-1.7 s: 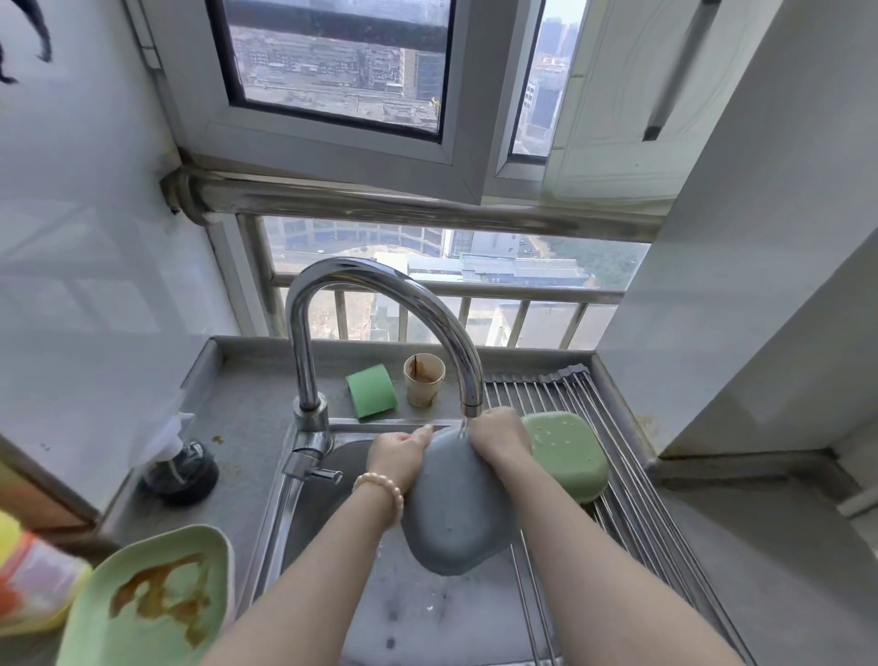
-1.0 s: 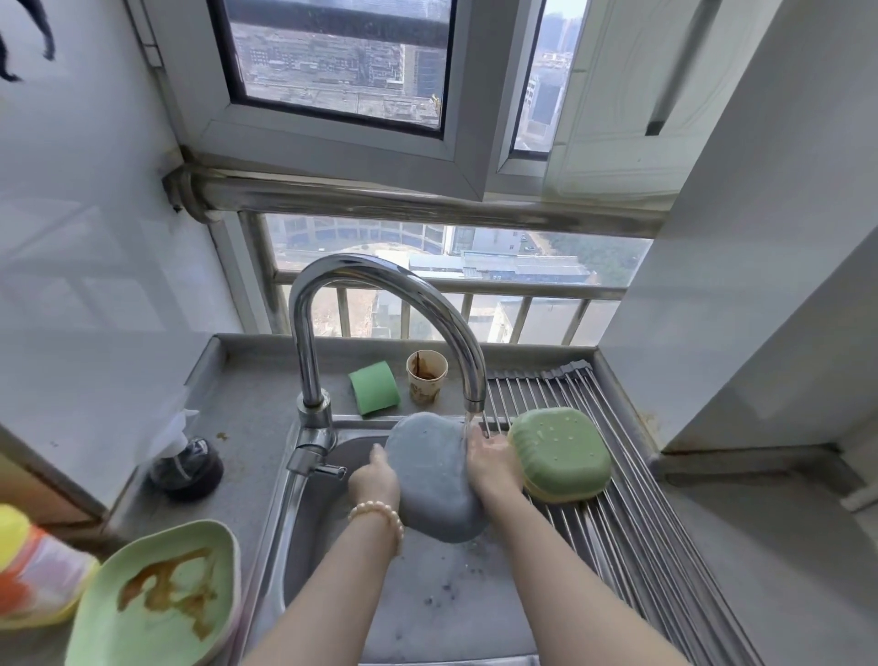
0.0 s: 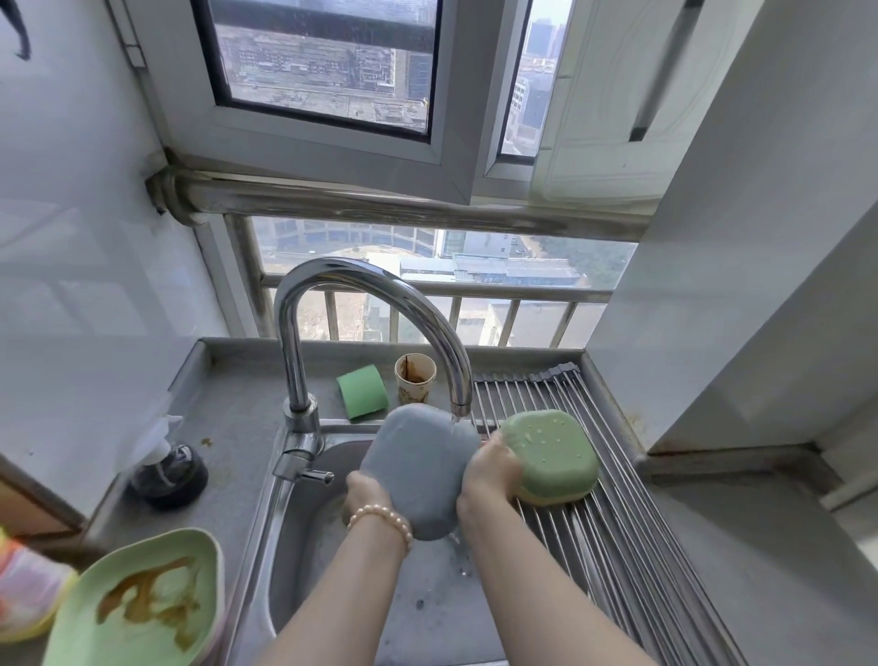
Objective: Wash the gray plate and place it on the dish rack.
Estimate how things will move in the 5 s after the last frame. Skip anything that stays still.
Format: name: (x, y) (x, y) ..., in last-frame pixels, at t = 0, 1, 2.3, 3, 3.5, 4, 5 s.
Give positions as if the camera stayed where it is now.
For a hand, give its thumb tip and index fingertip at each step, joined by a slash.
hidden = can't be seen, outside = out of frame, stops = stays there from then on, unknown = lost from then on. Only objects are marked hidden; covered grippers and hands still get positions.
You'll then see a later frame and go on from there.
gray square plate: (420, 470) (434, 483) (423, 475) (419, 492) (464, 485) (534, 460) (550, 455)
chrome faucet lever: (316, 477) (316, 477) (316, 477) (316, 477) (303, 476) (325, 454) (325, 454)
left hand: (373, 473)/(386, 475) (391, 476)/(421, 469) (393, 472)/(405, 471) (363, 487)/(373, 475) (351, 462)/(351, 487) (346, 503)/(342, 501) (336, 512)/(337, 512)
right hand: (494, 432)/(470, 442) (414, 509)/(439, 505) (462, 532)/(446, 535) (474, 548)/(446, 499) (461, 517)/(477, 522) (567, 451)/(570, 453) (473, 474)/(484, 457)

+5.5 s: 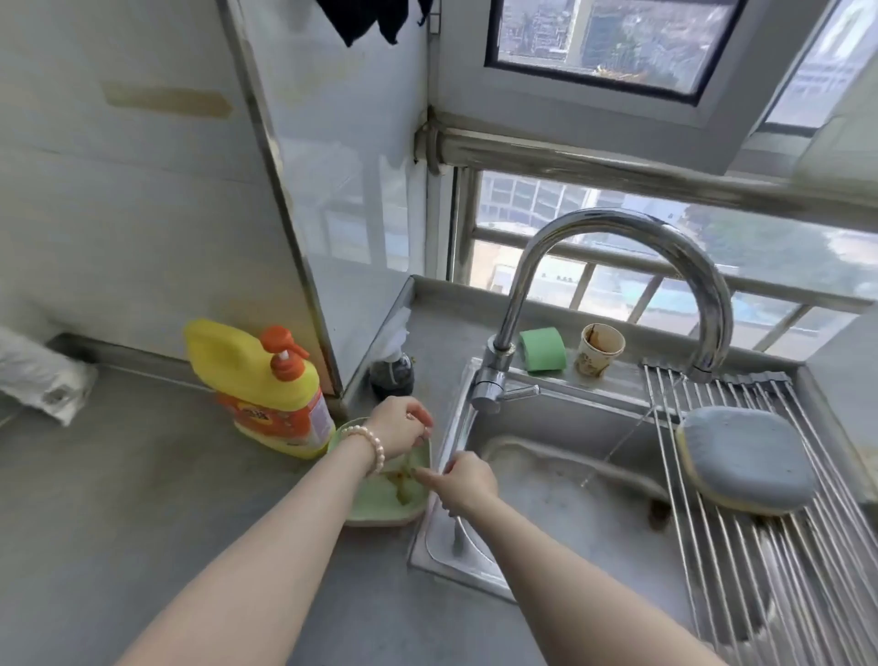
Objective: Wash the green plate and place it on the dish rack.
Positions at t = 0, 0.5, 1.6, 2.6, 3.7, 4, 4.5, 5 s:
green square plate: (384, 477) (446, 451) (612, 446) (645, 447) (602, 431) (602, 418) (615, 418) (600, 437)
left hand: (413, 428)/(429, 431) (429, 402)/(425, 395) (553, 408)/(571, 431) (578, 412)/(601, 432) (543, 390)/(562, 398) (547, 378)/(549, 386) (606, 450)/(591, 417) (585, 435)/(587, 424)
right hand: (414, 471)/(442, 483) (503, 453)/(500, 473) (548, 475)/(548, 442) (578, 460)/(579, 431) (582, 498)/(561, 478) (581, 511)/(579, 504) (611, 533)/(611, 502) (641, 503)/(626, 492)

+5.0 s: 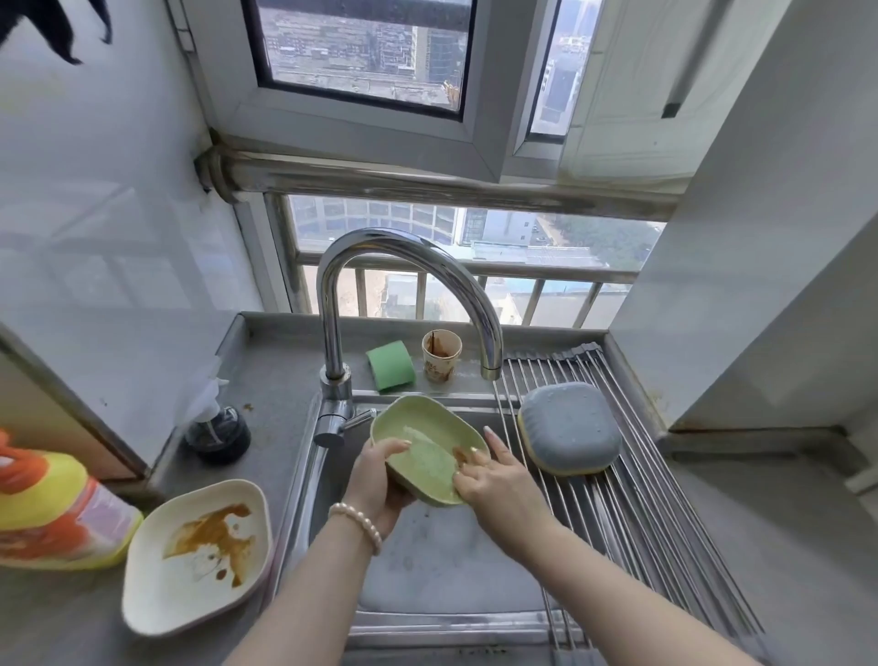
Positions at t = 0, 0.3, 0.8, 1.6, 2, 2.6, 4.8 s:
green square plate: (429, 449) (435, 443) (442, 436) (476, 455) (433, 462) (428, 443) (433, 437)
left hand: (414, 451)/(420, 438) (394, 436)/(397, 410) (412, 434)/(410, 415) (418, 433)/(435, 421) (395, 427)/(414, 415) (384, 417)/(400, 433) (369, 448)/(397, 455)
right hand: (483, 499)/(467, 494) (439, 497)/(446, 507) (442, 510)/(431, 498) (387, 498)/(409, 438) (471, 513)/(474, 498) (451, 399)/(467, 384) (413, 462)/(423, 431)

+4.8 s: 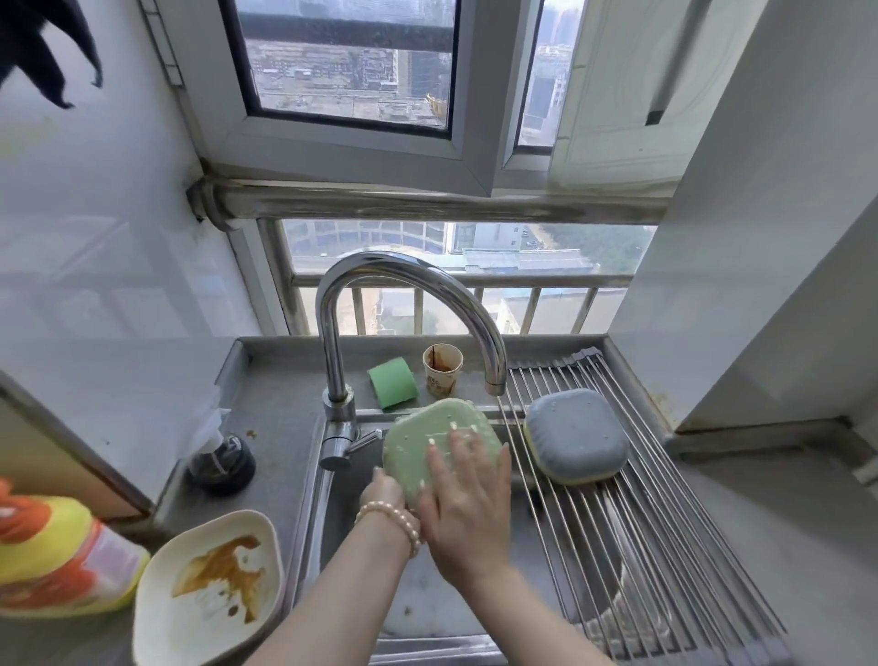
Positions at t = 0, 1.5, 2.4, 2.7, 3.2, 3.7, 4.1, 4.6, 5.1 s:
green square plate: (440, 453) (462, 485) (436, 501) (439, 515) (437, 494) (480, 468) (478, 469) (466, 459) (475, 462)
chrome faucet lever: (365, 439) (365, 439) (365, 439) (365, 439) (356, 460) stops
left hand: (377, 469)/(405, 474) (421, 472)/(445, 468) (402, 483)/(416, 485) (402, 516)/(422, 512) (400, 499)/(416, 511) (439, 472)/(458, 472) (433, 462)/(456, 466) (416, 445)/(440, 449) (427, 451)/(451, 458)
right hand: (423, 482)/(431, 450) (466, 522)/(476, 455) (457, 504)/(481, 497) (398, 444)/(404, 427) (372, 471)/(377, 462) (441, 473)/(463, 432) (456, 478)/(478, 438) (459, 510)/(453, 499) (424, 516)/(419, 471)

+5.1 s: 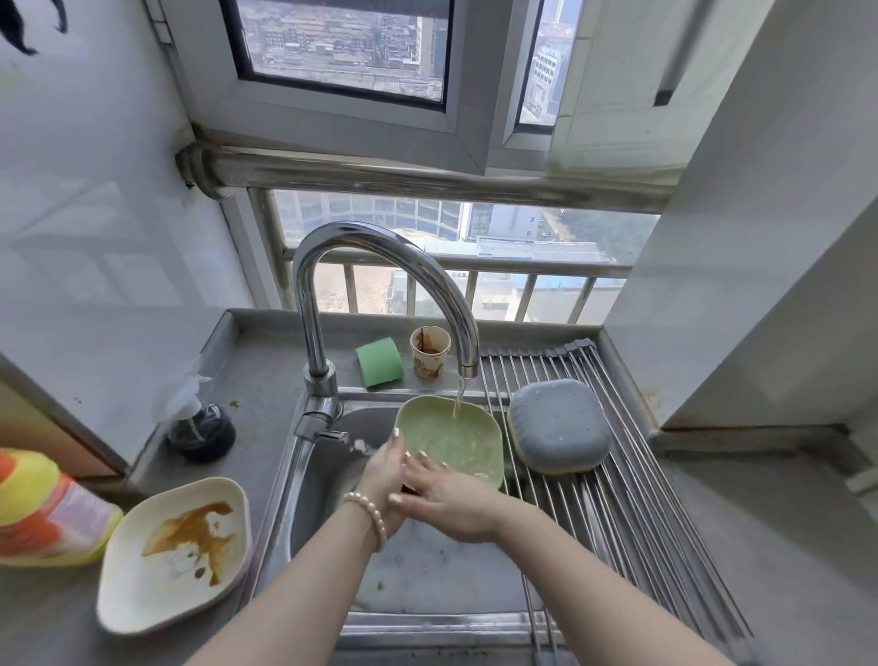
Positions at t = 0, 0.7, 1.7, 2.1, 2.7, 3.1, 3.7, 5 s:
green square plate: (450, 445) (449, 435) (442, 459) (452, 460) (452, 461) (449, 460) (445, 478) (436, 449)
left hand: (402, 431)/(427, 440) (475, 407)/(426, 395) (382, 412)/(400, 434) (475, 414)/(457, 391) (428, 390)/(430, 402) (384, 406)/(389, 428) (460, 395)/(437, 397) (483, 402)/(443, 385)
right hand: (390, 495)/(392, 450) (484, 399)/(476, 413) (417, 400)/(461, 385) (492, 406)/(480, 420) (485, 397)/(476, 411) (404, 412)/(404, 395) (477, 408)/(473, 420) (484, 411)/(466, 425)

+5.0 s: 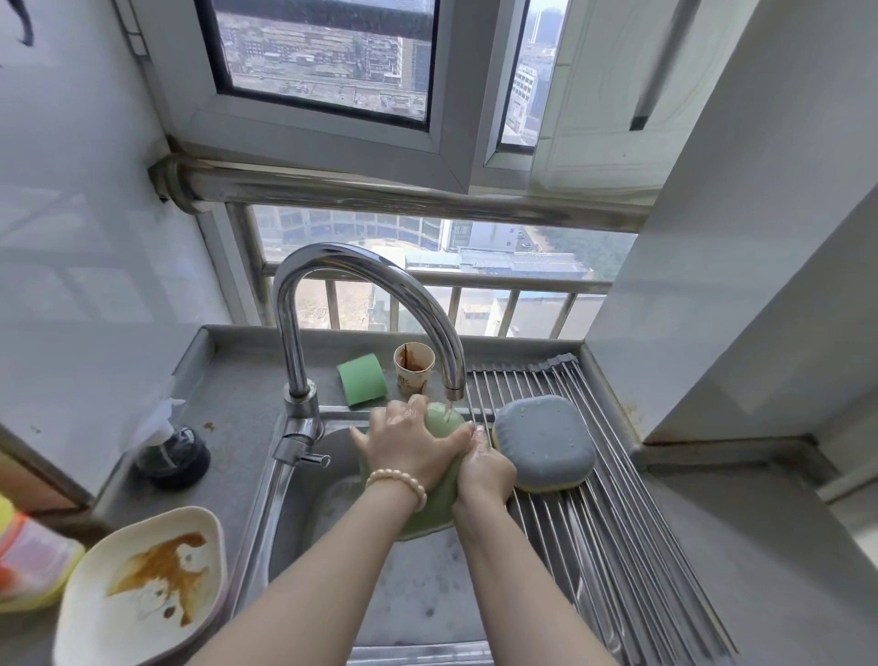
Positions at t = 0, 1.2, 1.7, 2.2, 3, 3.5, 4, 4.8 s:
green square plate: (421, 471) (402, 443) (409, 441) (433, 429) (435, 494) (427, 506) (413, 496) (424, 492)
left hand: (468, 422)/(428, 404) (353, 440)/(367, 444) (368, 406)/(363, 435) (411, 411)/(398, 433) (469, 430)/(418, 408) (428, 414)/(408, 428) (416, 412)/(403, 429) (404, 417)/(405, 438)
right hand: (470, 430)/(451, 445) (375, 439)/(404, 402) (464, 409)/(442, 431) (496, 430)/(474, 438) (478, 427)/(466, 457) (488, 460)/(472, 477) (469, 458)/(456, 470) (411, 414)/(431, 423)

